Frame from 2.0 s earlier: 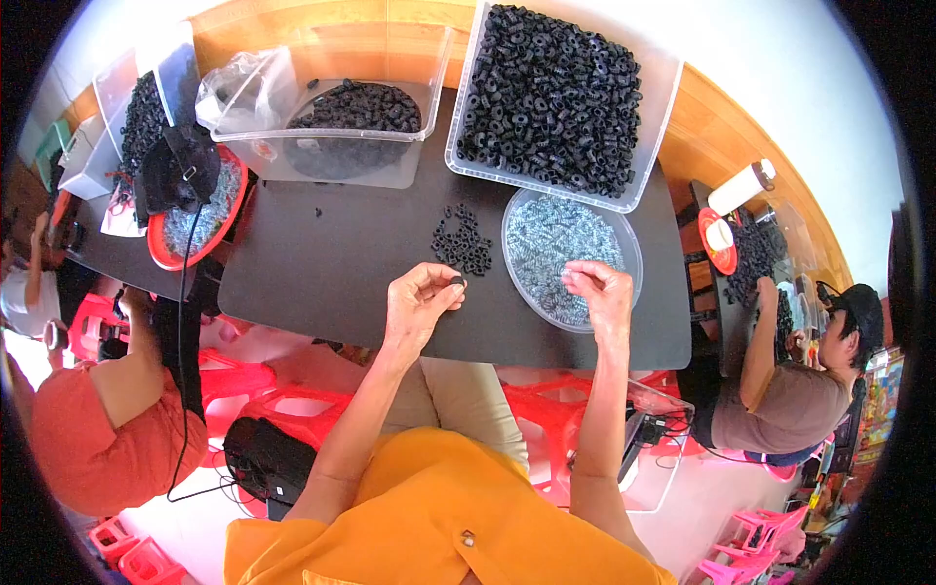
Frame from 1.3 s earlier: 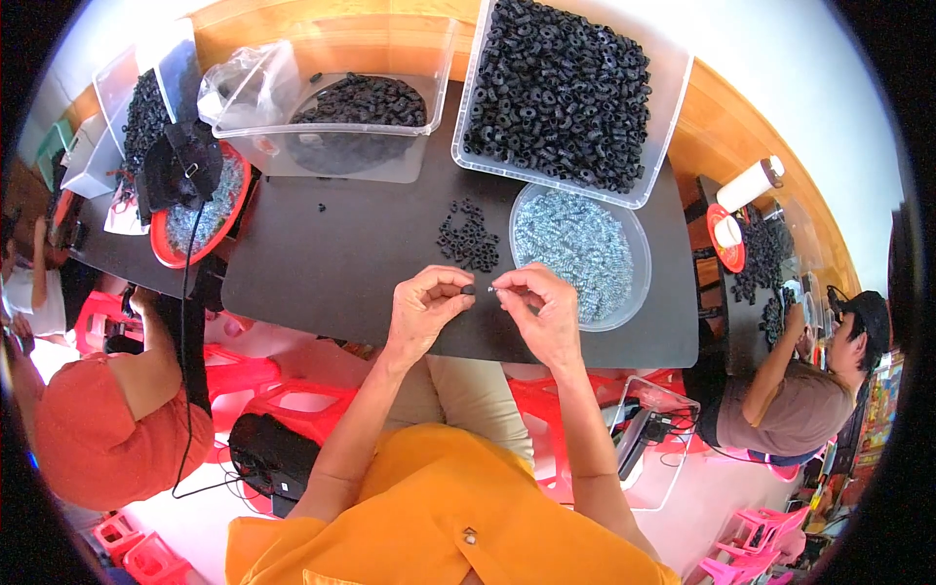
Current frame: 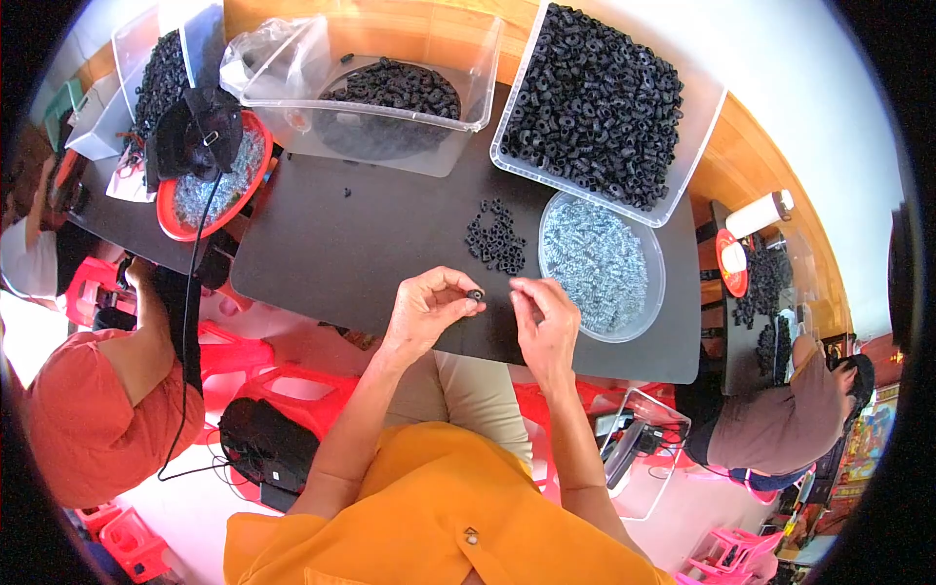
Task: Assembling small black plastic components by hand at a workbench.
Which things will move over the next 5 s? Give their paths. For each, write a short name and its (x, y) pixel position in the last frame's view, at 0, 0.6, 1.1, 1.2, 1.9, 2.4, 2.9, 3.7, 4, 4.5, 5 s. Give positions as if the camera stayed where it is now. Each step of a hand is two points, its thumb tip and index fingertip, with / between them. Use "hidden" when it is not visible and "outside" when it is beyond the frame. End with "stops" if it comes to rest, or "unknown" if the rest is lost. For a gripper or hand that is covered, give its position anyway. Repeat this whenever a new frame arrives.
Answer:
black plastic housing: (475, 295) (473, 294) (471, 295) (472, 297) (473, 297) (475, 298) (477, 299) hidden hidden (441, 228) hidden
small black plastic plunger: hidden (498, 267) (482, 292) (482, 293) (480, 295) (481, 296) hidden hidden hidden hidden hidden
left hand: (471, 304)/(473, 290) (467, 301)/(468, 286) (467, 301)/(466, 286) (467, 302)/(466, 287) (469, 302)/(471, 289) (472, 304)/(474, 290) (475, 305)/(475, 295) (476, 288)/(474, 279) (469, 282)/(470, 272) (436, 232)/(433, 219) (503, 126)/(501, 110)
right hand: (516, 294)/(519, 282) (503, 269)/(509, 264) (492, 289)/(485, 278) (492, 287)/(486, 277) (486, 291)/(485, 282) (489, 299)/(487, 287) (487, 297)/(491, 295) (482, 296)/(483, 269) (475, 289)/(476, 264) (474, 299)/(493, 261) (484, 324)/(486, 312)

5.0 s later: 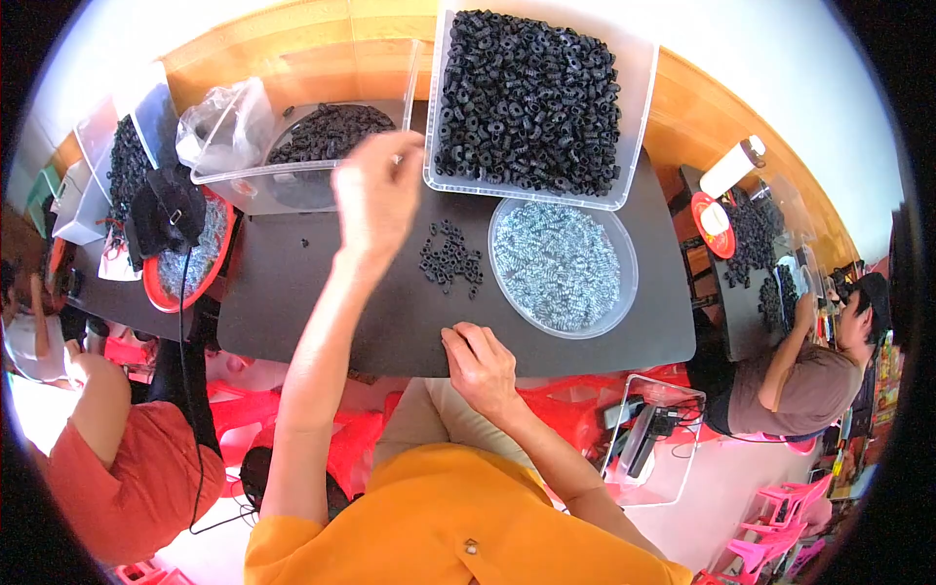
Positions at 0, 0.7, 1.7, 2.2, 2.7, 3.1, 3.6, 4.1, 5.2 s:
small metal spring: hidden hidden (560, 277) (467, 325) hidden hidden hidden hidden hidden
small black plastic plunger: hidden hidden hidden hidden hidden (474, 293) (467, 297) (464, 315) hidden
left hand: (419, 152)/(414, 137) (475, 168)/(473, 160) (461, 326)/(456, 311) (463, 333)/(459, 320) (461, 332)/(457, 320) (452, 325)/(443, 309) (454, 326)/(446, 311) (457, 330)/(453, 315) (459, 331)/(456, 319)
right hand: (453, 344)/(450, 333) (566, 310)/(572, 300) (563, 282)/(564, 274) (474, 326)/(476, 318) (467, 331)/(467, 322) (476, 304)/(478, 289) (477, 308)/(470, 294) (472, 320)/(466, 304) (469, 318)/(467, 317)

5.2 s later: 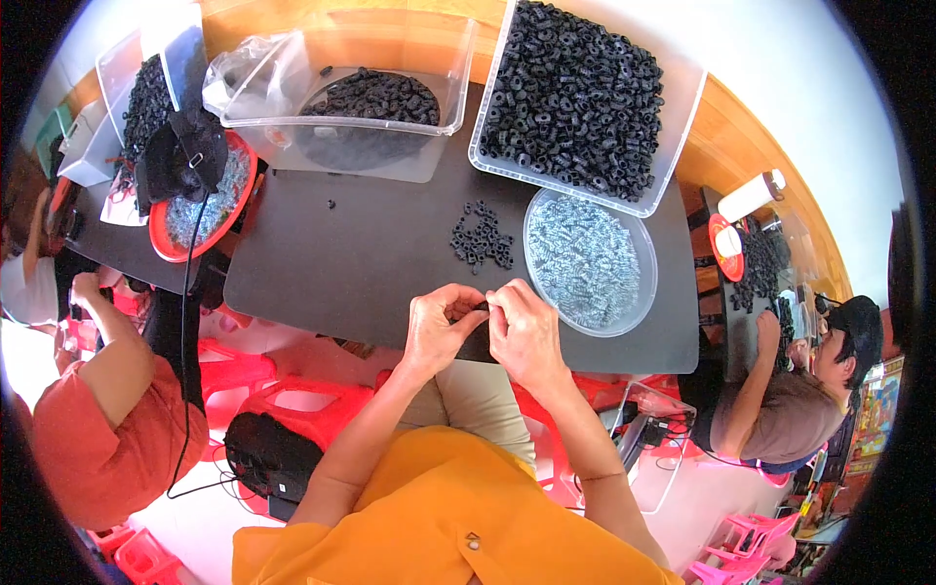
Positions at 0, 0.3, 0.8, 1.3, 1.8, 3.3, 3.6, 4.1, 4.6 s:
black plastic housing: hidden hidden hidden hidden hidden (534, 174) (490, 260) (511, 281) (564, 264)
left hand: (481, 314)/(481, 301) (480, 323)/(481, 311) (486, 311)/(481, 302) (482, 301)/(476, 292) (473, 293)/(469, 285) (528, 179)/(528, 167) (492, 268)/(494, 250) (512, 291)/(524, 268) (585, 272)/(585, 263)
right hand: (497, 302)/(496, 301) (500, 311)/(501, 308) (497, 313)/(493, 299) (483, 308)/(484, 282) (475, 306)/(478, 278) (606, 286)/(610, 277) (590, 279)/(591, 273) (592, 270)/(592, 262) (588, 278)/(594, 267)

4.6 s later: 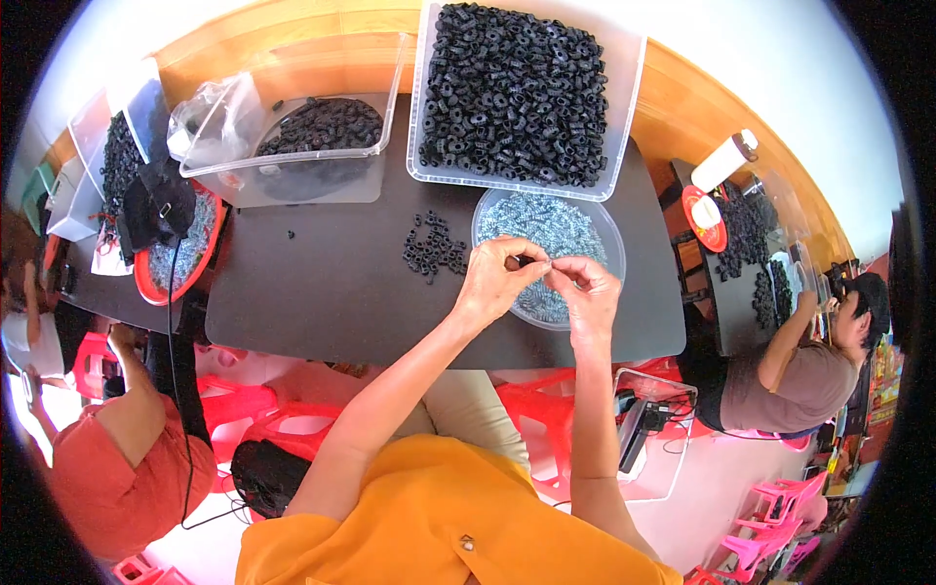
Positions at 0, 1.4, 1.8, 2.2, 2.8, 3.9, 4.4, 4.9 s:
right hand: (549, 272)/(554, 260) (565, 271)/(569, 265) (567, 271)/(564, 267) (569, 269)/(570, 263) (549, 280)/(558, 272) (558, 273)/(561, 269) stops

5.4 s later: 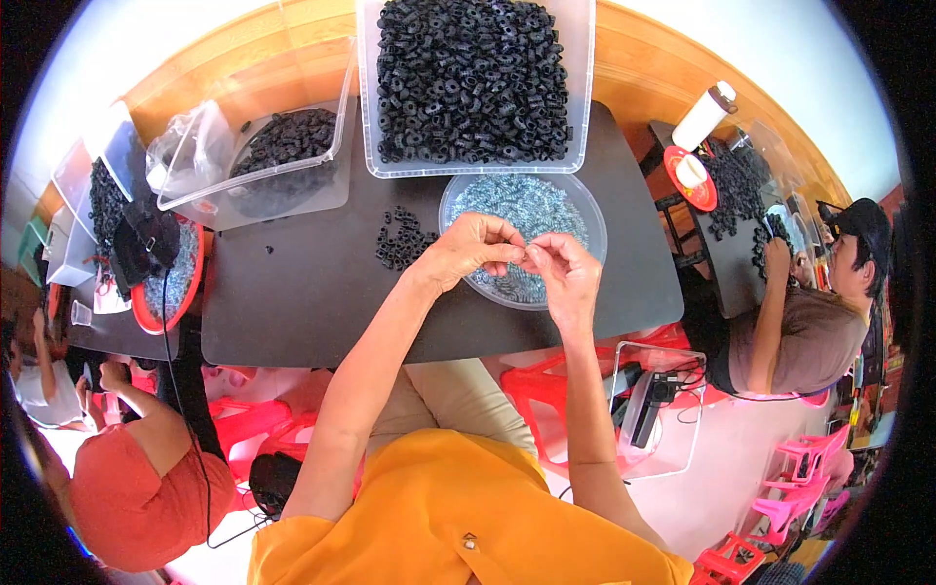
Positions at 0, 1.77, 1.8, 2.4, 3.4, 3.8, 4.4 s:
black plastic housing: hidden (414, 321) (408, 322) (386, 315) (410, 312) stops
small black plastic plunger: hidden hidden hidden (415, 271) (410, 308) hidden hidden
left hand: (523, 253)/(520, 252) (423, 325)/(412, 306) (417, 326)/(405, 309) (395, 321)/(385, 305) (414, 321)/(410, 306) (415, 321)/(412, 308) (412, 313)/(409, 303)
right hand: (532, 249)/(534, 242) (431, 329)/(422, 315) (427, 331)/(417, 314) (421, 275)/(416, 263) (422, 309)/(409, 298) (421, 305)/(417, 303) (419, 304)/(415, 304)

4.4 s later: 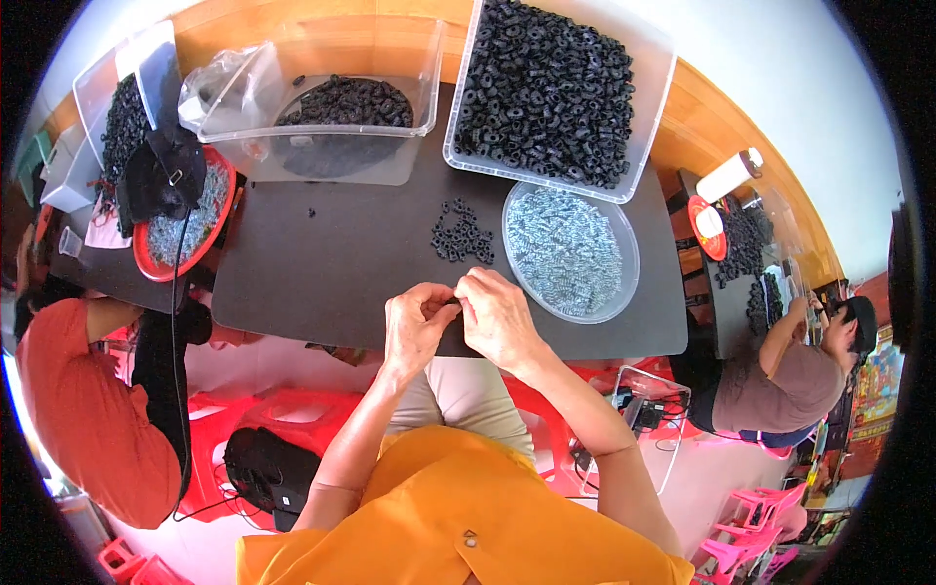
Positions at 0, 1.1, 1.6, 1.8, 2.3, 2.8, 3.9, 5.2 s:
black plastic housing: (455, 300) (434, 262) hidden hidden hidden hidden hidden hidden
black plastic housing: hidden hidden hidden hidden hidden hidden (460, 283) (482, 288)
small metal spring: hidden hidden hidden hidden hidden hidden (561, 266) (572, 244)
left hand: (454, 307)/(452, 296) (431, 270)/(427, 260) (375, 112)/(368, 83) (425, 213)/(424, 194) (540, 177)/(529, 164) (535, 170)/(529, 165) (466, 287)/(460, 276) (482, 297)/(484, 277)
right hand: (467, 299)/(466, 298) (454, 307)/(463, 265) (473, 328)/(471, 318) (473, 333)/(473, 321) (472, 337)/(470, 326) (578, 278)/(582, 261) (566, 268)/(569, 260) (570, 249)/(570, 244)

